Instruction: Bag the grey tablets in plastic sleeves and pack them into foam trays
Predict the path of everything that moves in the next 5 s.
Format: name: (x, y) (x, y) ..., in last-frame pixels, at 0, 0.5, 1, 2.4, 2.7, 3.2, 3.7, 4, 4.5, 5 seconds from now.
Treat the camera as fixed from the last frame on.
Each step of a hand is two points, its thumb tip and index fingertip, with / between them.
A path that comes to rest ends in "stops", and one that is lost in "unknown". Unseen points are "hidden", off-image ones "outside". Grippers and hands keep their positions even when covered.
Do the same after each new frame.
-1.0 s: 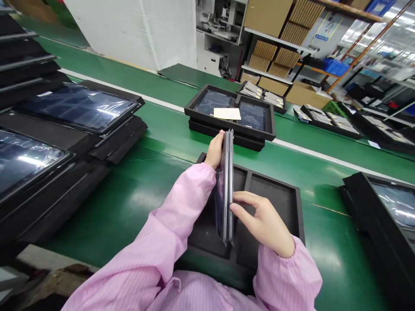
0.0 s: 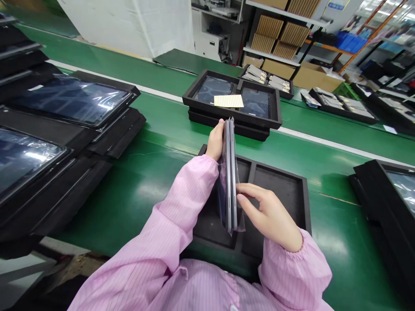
pair of grey tablets in plastic sleeves: (229, 176) (229, 177) (233, 187) (240, 204) (244, 210) (245, 209) (249, 184) (254, 183) (252, 192) (249, 209)
left hand: (221, 114)/(232, 128) (223, 115)/(233, 128) (233, 111)/(241, 132) (249, 126)/(253, 144) (255, 132)/(258, 151) (237, 134)/(242, 145) (257, 100)/(249, 138) (268, 106)/(257, 143) (269, 106)/(258, 150) (266, 120)/(255, 161)
right hand: (238, 195)/(224, 193) (239, 196)/(225, 194) (239, 207)/(232, 195) (225, 212)/(235, 172) (227, 215)/(238, 178) (241, 202)/(234, 182) (229, 210)/(239, 164) (227, 214)/(244, 161) (221, 246)/(236, 172) (250, 221)/(238, 184)

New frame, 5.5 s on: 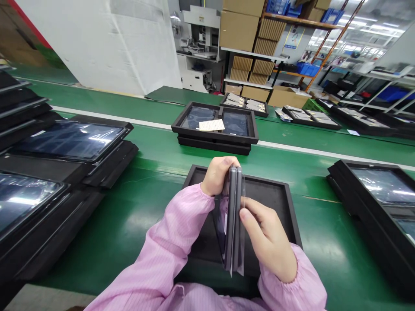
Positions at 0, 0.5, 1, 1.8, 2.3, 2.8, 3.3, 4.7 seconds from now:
pair of grey tablets in plastic sleeves: (231, 219) (232, 224) (232, 226) (224, 229) (216, 195) (214, 191) (216, 189) (219, 184)
left hand: (235, 155)/(235, 180) (240, 160)/(238, 185) (241, 162)/(236, 186) unknown
right hand: (238, 209)/(225, 209) (232, 222)/(228, 213) (231, 222)/(230, 216) (216, 246)/(213, 205) (218, 256)/(215, 195) (227, 229)/(214, 196) (230, 225)/(215, 193) (241, 239)/(223, 204)

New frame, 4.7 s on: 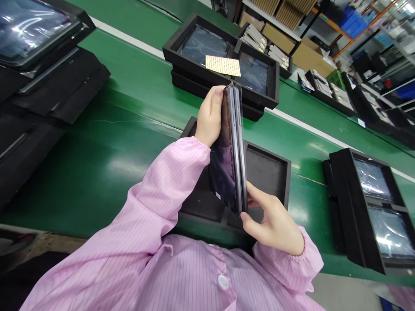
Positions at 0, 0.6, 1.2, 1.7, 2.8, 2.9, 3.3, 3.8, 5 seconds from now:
pair of grey tablets in plastic sleeves: (231, 149) (226, 147) (223, 146) (225, 146) (228, 144) (228, 144) (227, 144) (226, 146) (224, 162)
left hand: (216, 89)/(231, 93) (212, 90)/(224, 94) (211, 90)/(223, 94) (213, 90)/(224, 94) (212, 90)/(221, 96) (212, 91)/(221, 98) (212, 92)/(219, 98) (212, 90)/(221, 96) (209, 89)/(219, 101)
right hand: (246, 212)/(232, 173) (236, 192)/(225, 170) (232, 192)/(223, 170) (234, 191)/(224, 169) (239, 183)/(229, 173) (239, 182)/(229, 172) (239, 183)/(228, 171) (232, 187)/(225, 169) (236, 65)/(238, 66)

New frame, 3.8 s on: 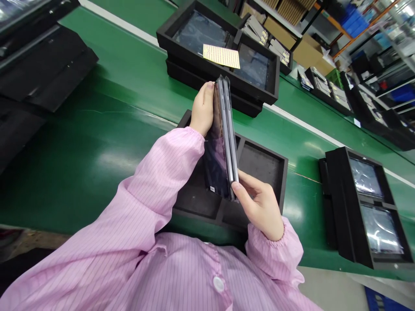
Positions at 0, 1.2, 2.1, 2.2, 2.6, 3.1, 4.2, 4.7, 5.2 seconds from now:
pair of grey tablets in plastic sleeves: (223, 141) (221, 158) (221, 158) (221, 158) (221, 158) (221, 158) (220, 160) (219, 158) (221, 153)
right hand: (228, 184)/(222, 165) (235, 56)/(237, 58) (233, 65)/(236, 66) (233, 65)/(236, 66) (233, 66)/(235, 67) (230, 68)/(232, 69) (231, 64)/(233, 65) (254, 47)/(252, 53) (254, 144)/(252, 152)

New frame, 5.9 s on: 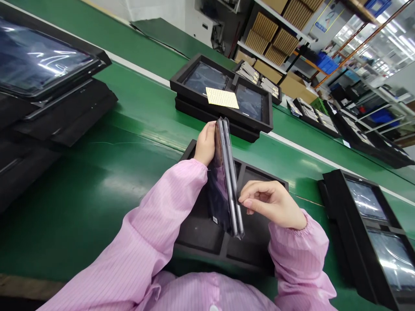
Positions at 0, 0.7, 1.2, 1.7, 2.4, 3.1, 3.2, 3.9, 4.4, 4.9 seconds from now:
pair of grey tablets in plastic sleeves: (226, 180) (225, 179) (226, 179) (227, 174) (226, 172) (225, 170) (225, 170) (224, 168) (223, 170) (224, 174)
tiny round sticker: hidden hidden hidden (248, 191) (246, 213) (246, 214) (246, 214) (247, 218) (240, 216) (238, 211)
left hand: (214, 117)/(220, 126) (211, 118)/(220, 126) (214, 118)/(220, 126) (211, 119)/(216, 127) (212, 121)/(216, 129) (210, 118)/(211, 132) (208, 118)/(211, 132) (206, 120)/(210, 130) (209, 118)/(210, 132) (209, 117)/(211, 127)
right hand: (240, 204)/(239, 206) (238, 200)/(243, 195) (236, 203)/(242, 198) (240, 196)/(249, 196) (250, 205)/(249, 216) (249, 208)/(246, 216) (250, 207)/(246, 215) (250, 208)/(249, 218) (244, 205)/(253, 204) (229, 186)/(230, 166)

